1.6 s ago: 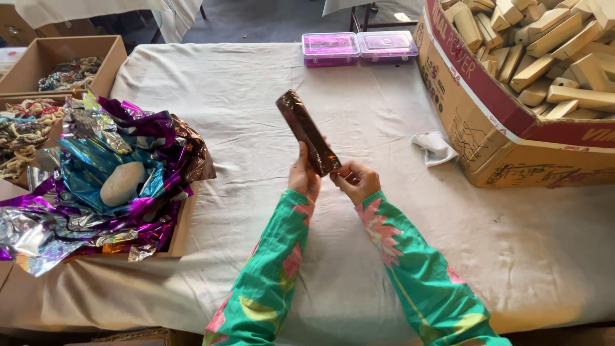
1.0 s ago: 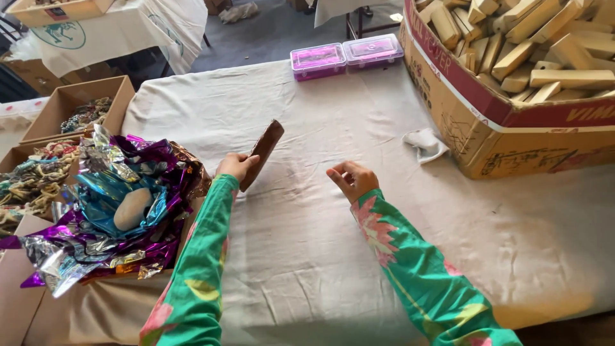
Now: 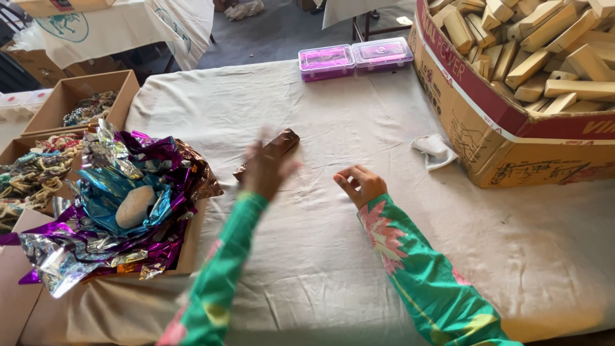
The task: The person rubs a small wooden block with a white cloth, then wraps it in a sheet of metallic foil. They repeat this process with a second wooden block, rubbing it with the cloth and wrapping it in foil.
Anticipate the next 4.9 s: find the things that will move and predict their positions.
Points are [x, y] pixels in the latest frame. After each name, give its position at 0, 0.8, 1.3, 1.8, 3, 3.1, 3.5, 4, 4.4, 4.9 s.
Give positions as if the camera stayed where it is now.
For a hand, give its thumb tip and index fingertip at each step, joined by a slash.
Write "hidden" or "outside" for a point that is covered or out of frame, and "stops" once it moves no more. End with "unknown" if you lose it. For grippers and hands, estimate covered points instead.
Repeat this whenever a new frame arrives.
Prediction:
white cloth: [434, 151] [417, 154] [353, 182] [354, 176] [355, 182] [355, 181] [355, 181] [337, 170] [302, 157] [340, 168]
small wooden block: hidden hidden hidden hidden hidden hidden hidden hidden [356, 187] [363, 164]
small wooden block: hidden hidden hidden hidden hidden hidden hidden hidden [331, 175] [340, 158]
left hand: [295, 165]/[281, 133] [362, 193]/[360, 171] [355, 181]/[351, 180] [354, 177]/[351, 176] [356, 181]/[351, 180] [357, 181]/[352, 181] [357, 181]/[352, 181] [342, 171]/[338, 171] [311, 166]/[304, 158] [338, 171]/[337, 169]
right hand: [335, 177]/[340, 177] [400, 158]/[410, 161] [508, 54]/[520, 62] [578, 58]/[580, 52] [510, 99]/[508, 72] [512, 99]/[512, 76] [529, 72]/[550, 58] [539, 63]/[552, 53] [335, 165]/[343, 159] [356, 166]/[351, 159]

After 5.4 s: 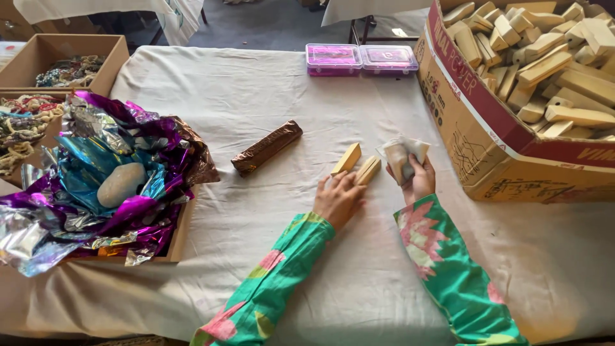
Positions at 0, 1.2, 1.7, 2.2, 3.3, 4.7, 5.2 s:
white cloth: [404, 157] [343, 184] [356, 178] [369, 172] [349, 183] [364, 170] [364, 173]
small wooden block: [367, 172] [361, 175] [355, 181] [354, 180] [359, 176] [355, 180] [355, 182]
left hand: [365, 200]/[363, 186] [343, 193]/[335, 161] [345, 193]/[340, 169] [346, 193]/[340, 172] [344, 194]/[341, 177] stops
right hand: [411, 153]/[410, 143] [357, 198]/[341, 185] [366, 183]/[355, 176] [379, 180]/[369, 171] [359, 188]/[349, 182] [376, 181]/[364, 168] [378, 181]/[368, 170]

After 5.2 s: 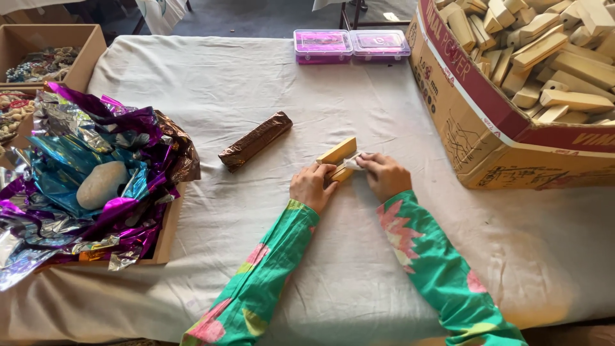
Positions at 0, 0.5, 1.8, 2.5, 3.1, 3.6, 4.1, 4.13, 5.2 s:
white cloth: [355, 162] [340, 173] [350, 165] [353, 161] [341, 171] [338, 173] [339, 171] [343, 168] [362, 160]
left hand: [337, 184]/[333, 169] [336, 184]/[333, 168] [337, 184]/[331, 169] [336, 184]/[331, 168] [336, 184]/[332, 168] [336, 184]/[331, 169] [336, 183]/[331, 168] [336, 183]/[331, 168] [338, 183]/[326, 159]
right hand: [369, 170]/[358, 160] [361, 174]/[347, 165] [369, 171]/[354, 163] [364, 173]/[348, 160] [360, 178]/[344, 164] [352, 182]/[337, 168] [353, 178]/[339, 165] [357, 175]/[343, 162] [376, 168]/[366, 155]

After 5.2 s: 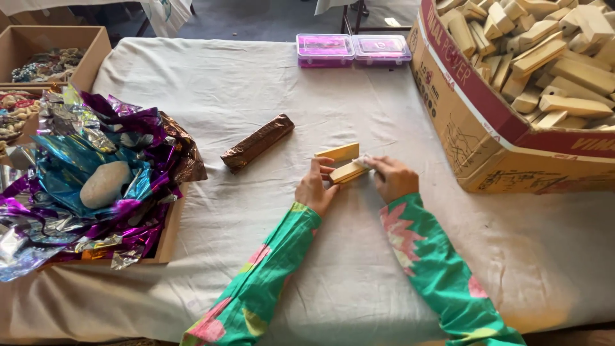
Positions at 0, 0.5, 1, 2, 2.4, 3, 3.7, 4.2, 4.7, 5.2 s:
white cloth: [364, 161] [364, 162] [358, 166] [352, 169] [367, 162] [356, 163] [338, 176] [345, 167] [357, 163] [347, 166]
left hand: [340, 184]/[328, 161] [339, 185]/[328, 161] [339, 185]/[330, 161] [338, 185]/[331, 159] [338, 185]/[331, 159] [337, 186]/[330, 160] [337, 183]/[332, 158] [340, 184]/[331, 158] [353, 188]/[342, 172] [337, 180]/[332, 171]
right hand: [378, 170]/[368, 157] [370, 170]/[359, 162] [371, 171]/[361, 162] [367, 173]/[356, 165] [370, 167]/[361, 161] [366, 172]/[358, 161] [347, 182]/[335, 176] [355, 175]/[344, 166] [365, 172]/[353, 163] [351, 179]/[340, 169]

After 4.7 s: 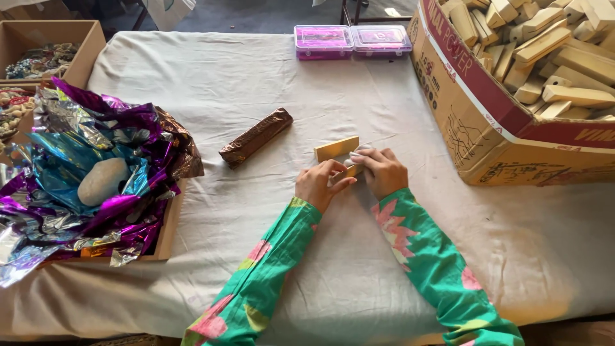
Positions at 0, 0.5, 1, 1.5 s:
white cloth: [357, 158] [347, 160] stops
left hand: [353, 183]/[342, 166] [337, 175]/[332, 165] [341, 176]/[333, 154] [341, 177]/[331, 151]
right hand: [365, 166]/[353, 157] [351, 174]/[340, 163] [345, 183]/[338, 171] [347, 181]/[339, 170]

